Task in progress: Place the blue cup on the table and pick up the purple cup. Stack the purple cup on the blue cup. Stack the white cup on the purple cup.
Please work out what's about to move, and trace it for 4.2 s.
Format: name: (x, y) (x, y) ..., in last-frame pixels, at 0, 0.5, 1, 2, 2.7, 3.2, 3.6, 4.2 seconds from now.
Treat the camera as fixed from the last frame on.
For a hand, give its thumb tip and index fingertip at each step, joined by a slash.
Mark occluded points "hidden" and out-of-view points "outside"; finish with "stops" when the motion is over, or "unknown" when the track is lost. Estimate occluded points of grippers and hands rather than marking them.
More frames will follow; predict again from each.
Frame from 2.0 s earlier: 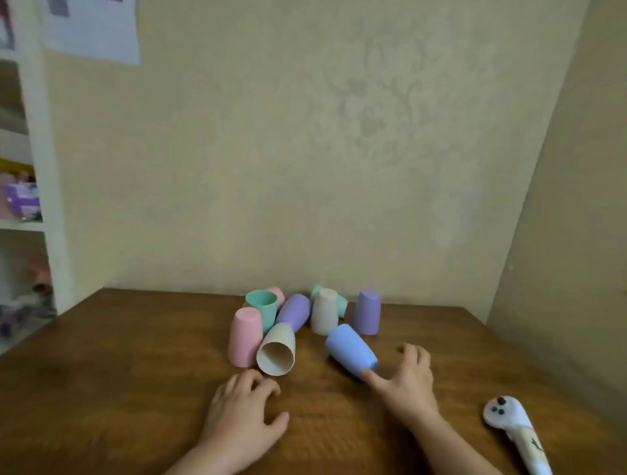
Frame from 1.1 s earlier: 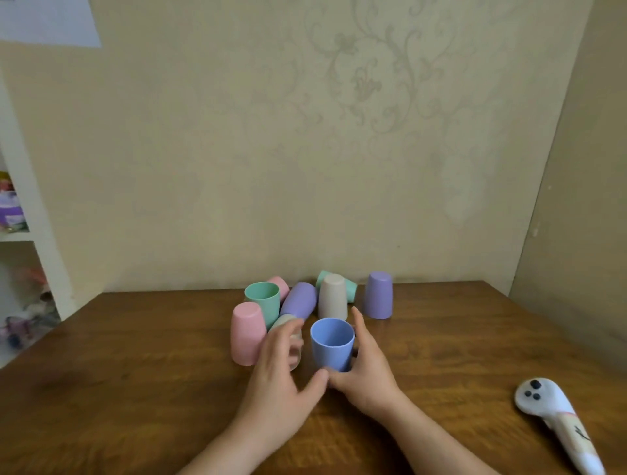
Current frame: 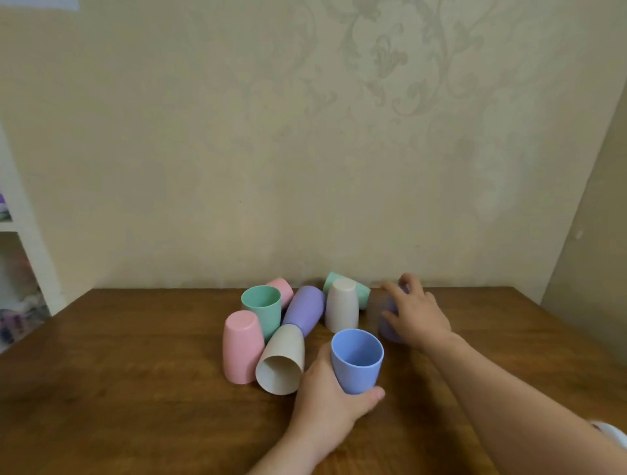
blue plastic cup: (357, 362) (365, 376) (277, 409) (254, 413) (235, 412) (289, 422) (308, 412) (320, 409)
purple plastic cup: (391, 315) (414, 346) (392, 362) (253, 373) (232, 370) (285, 365) (300, 354) (300, 370)
white plastic cup: (282, 359) (282, 359) (282, 359) (282, 359) (302, 379) (371, 358) (375, 354) (313, 318)
left hand: (386, 393)/(351, 346) (396, 419)/(358, 353) (299, 443)/(273, 368) (284, 428)/(254, 372) (266, 416)/(217, 346) (315, 382)/(279, 338) (330, 373)/(298, 331) (328, 379)/(303, 334)
right hand: (384, 314)/(382, 288) (408, 367)/(431, 338) (371, 365)/(410, 320) (292, 343)/(280, 322) (320, 397)/(297, 349) (355, 367)/(373, 336) (353, 353)/(382, 324) (291, 349)/(314, 305)

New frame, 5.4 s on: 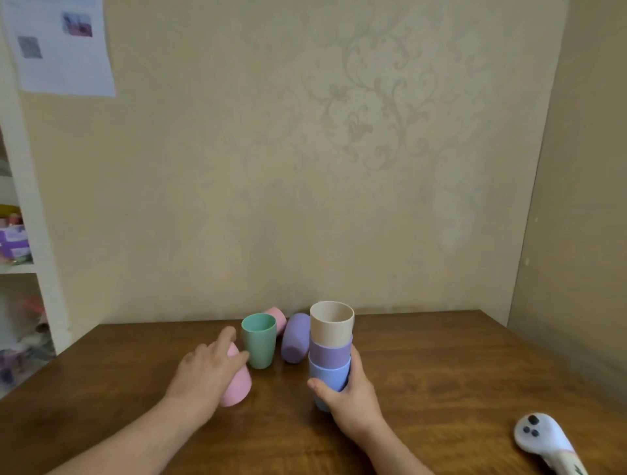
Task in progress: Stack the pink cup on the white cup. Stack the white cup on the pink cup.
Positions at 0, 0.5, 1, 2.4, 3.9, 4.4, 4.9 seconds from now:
blue plastic cup: (329, 379) (330, 379) (336, 380) (286, 392) stops
purple plastic cup: (330, 354) (330, 354) (337, 357) (278, 353) (294, 361) (296, 363) (299, 361)
white plastic cup: (331, 324) (332, 324) (338, 326) (278, 332) stops
pink plastic cup: (235, 380) (257, 392) (307, 264) (272, 298) (271, 308) (272, 319) (272, 312)
white plastic cup: hidden hidden hidden (321, 333) (342, 260) (282, 284) (285, 281)
purple plastic cup: (296, 337) (296, 337) (296, 337) (296, 337) (296, 337) (296, 337) (325, 337)
left hand: (231, 371)/(245, 339) (268, 413)/(251, 371) (324, 263)/(295, 253) (301, 353)/(265, 321) (310, 319)/(287, 301) (315, 334)/(292, 305) (310, 327)/(282, 304)
right hand: (308, 384)/(337, 338) (311, 385)/(337, 340) (316, 384)/(342, 339) (333, 347)/(316, 310) (330, 259)/(354, 252) (271, 304)/(287, 278) (313, 332)/(344, 324)

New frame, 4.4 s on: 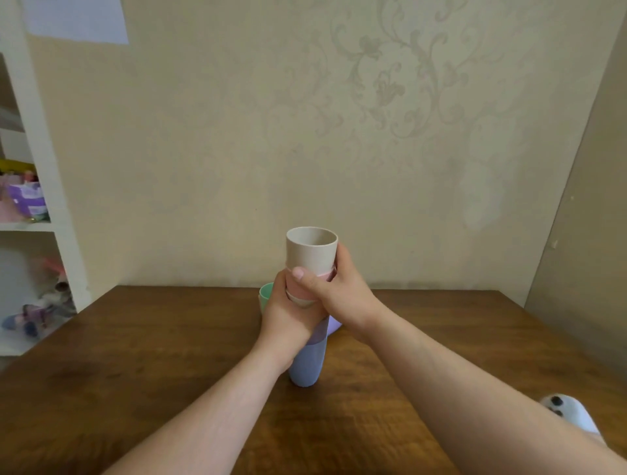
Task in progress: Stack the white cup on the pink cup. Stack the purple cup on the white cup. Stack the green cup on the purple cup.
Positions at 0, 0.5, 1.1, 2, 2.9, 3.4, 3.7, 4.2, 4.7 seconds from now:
blue plastic cup: (308, 364) (308, 363) (312, 364) (315, 366) (328, 361) (329, 352) stops
purple plastic cup: (317, 334) (320, 332) (324, 329) (319, 334) (337, 329) (338, 323) (333, 323) stops
white plastic cup: (304, 305) (304, 304) (307, 303) (327, 311) (344, 311) (345, 306) (341, 306) (334, 301) (333, 300)
pink plastic cup: (306, 288) (310, 286) (312, 285) (315, 282) (332, 282) (333, 277) (334, 275) (341, 278) (342, 278)
white plastic cup: (312, 253) (313, 252) (314, 251) (318, 251) (333, 255) (335, 251) (334, 251) (342, 252) (340, 252)
purple plastic cup: (334, 324) (344, 310) (380, 338) (394, 217) (337, 220) (338, 217) stops
green plastic cup: (342, 286) (342, 286) (342, 286) (342, 286) (342, 286) (366, 320) (395, 331) (391, 339) (376, 145)
left hand: (338, 306)/(314, 276) (333, 300)/(304, 275) (337, 297)/(307, 272) (343, 268)/(317, 251) (357, 289)/(326, 253) (357, 287)/(328, 251) (369, 281)/(314, 228) (358, 234)/(328, 208) (362, 235)/(333, 207)
right hand: (296, 274)/(311, 248) (331, 304)/(361, 298) (370, 316)/(383, 319) (373, 207)/(410, 190) (373, 288)/(372, 264) (364, 342)/(361, 292) (373, 335)/(396, 311) (366, 341)/(394, 315) (353, 138)/(382, 125)

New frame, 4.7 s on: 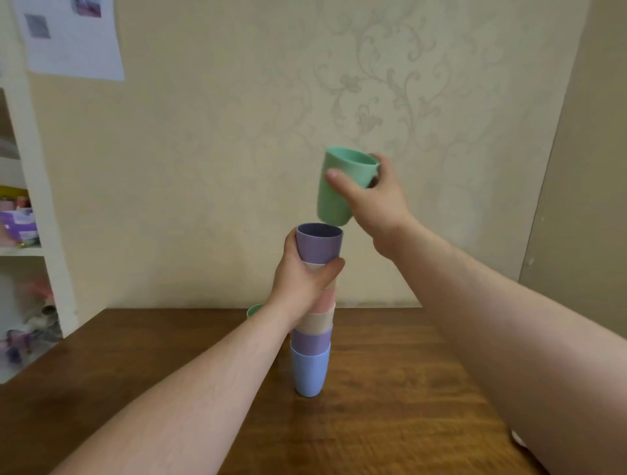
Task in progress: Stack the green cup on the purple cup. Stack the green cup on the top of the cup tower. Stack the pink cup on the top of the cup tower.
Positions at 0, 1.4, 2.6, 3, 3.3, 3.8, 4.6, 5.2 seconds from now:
blue plastic cup: (310, 373) (312, 365) (312, 366) (312, 366) (312, 366) (311, 367) (310, 361) (311, 361)
pink plastic cup: (323, 301) (320, 293) (319, 293) (318, 294) (319, 293) (319, 293) (319, 292) (309, 296)
green plastic cup: (344, 184) (326, 213) (325, 212) (330, 215) (331, 216) (325, 218) (315, 220) (311, 217)
green plastic cup: (255, 310) (255, 310) (251, 198) (327, 162) (324, 177) (323, 189) stops
pink plastic cup: hidden (278, 313) (278, 313) (278, 313) (278, 313) (278, 313) (263, 354) (265, 366)
left hand: (342, 259)/(315, 233) (273, 308)/(281, 281) (263, 195)/(245, 192) (343, 179)/(319, 160) (340, 198)/(319, 181) (331, 263)/(303, 238) (275, 378)/(266, 330) (282, 388)/(274, 331)
right hand: (328, 173)/(356, 160) (298, 349)/(315, 321) (295, 347)/(315, 318) (296, 348)/(315, 319) (294, 347)/(314, 318) (296, 347)/(314, 317) (291, 326)/(322, 288) (295, 277)/(322, 252)

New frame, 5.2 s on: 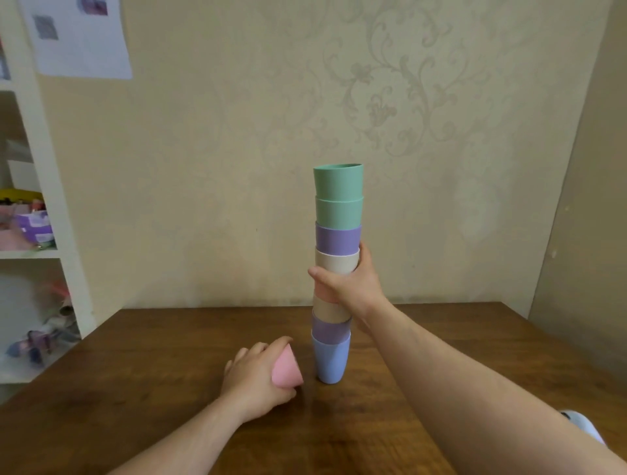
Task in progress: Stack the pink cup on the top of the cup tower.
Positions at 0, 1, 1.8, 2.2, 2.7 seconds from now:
white plastic cup: (337, 263) (326, 269) (327, 271) (327, 271) (332, 274)
green plastic cup: (339, 182) (337, 182) (352, 192) (355, 192) (334, 193)
pink plastic cup: (284, 367) (260, 148) (366, 118) (367, 121) (338, 155)
left hand: (300, 387)/(290, 330) (289, 175)/(266, 155) (366, 169)/(344, 152) (368, 161)/(345, 156) (349, 294)/(314, 252)
right hand: (311, 275)/(338, 249) (310, 254)/(334, 228) (315, 253)/(335, 229) (313, 254)/(334, 229) (316, 360)/(336, 305)

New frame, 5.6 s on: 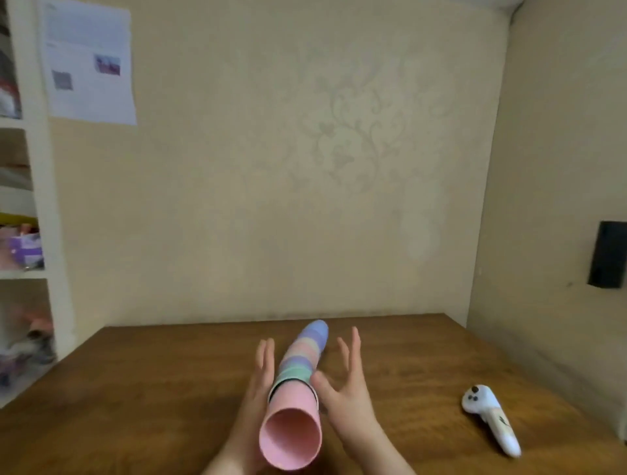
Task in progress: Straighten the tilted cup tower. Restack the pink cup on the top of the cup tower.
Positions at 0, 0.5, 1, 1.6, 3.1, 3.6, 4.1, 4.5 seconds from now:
blue plastic cup: hidden hidden hidden (326, 305) (328, 300) (304, 317) stops
purple plastic cup: hidden hidden hidden (323, 309) (326, 296) (307, 298) (303, 301) (304, 303)
white plastic cup: hidden hidden hidden hidden (324, 290) (309, 289) stops
pink plastic cup: hidden hidden hidden hidden (322, 283) (313, 277) (308, 274) (309, 280)
white plastic cup: hidden hidden hidden hidden (323, 274) (317, 263) (301, 259) (304, 263)
purple plastic cup: hidden hidden hidden hidden (317, 259) (309, 246) stops
green plastic cup: hidden hidden hidden hidden (317, 249) (308, 230) stops
green plastic cup: hidden hidden hidden (299, 310) (316, 233) (306, 210) stops
pink plastic cup: hidden (308, 471) (308, 471) (337, 424) (315, 209) (302, 188) (306, 188) (311, 188)

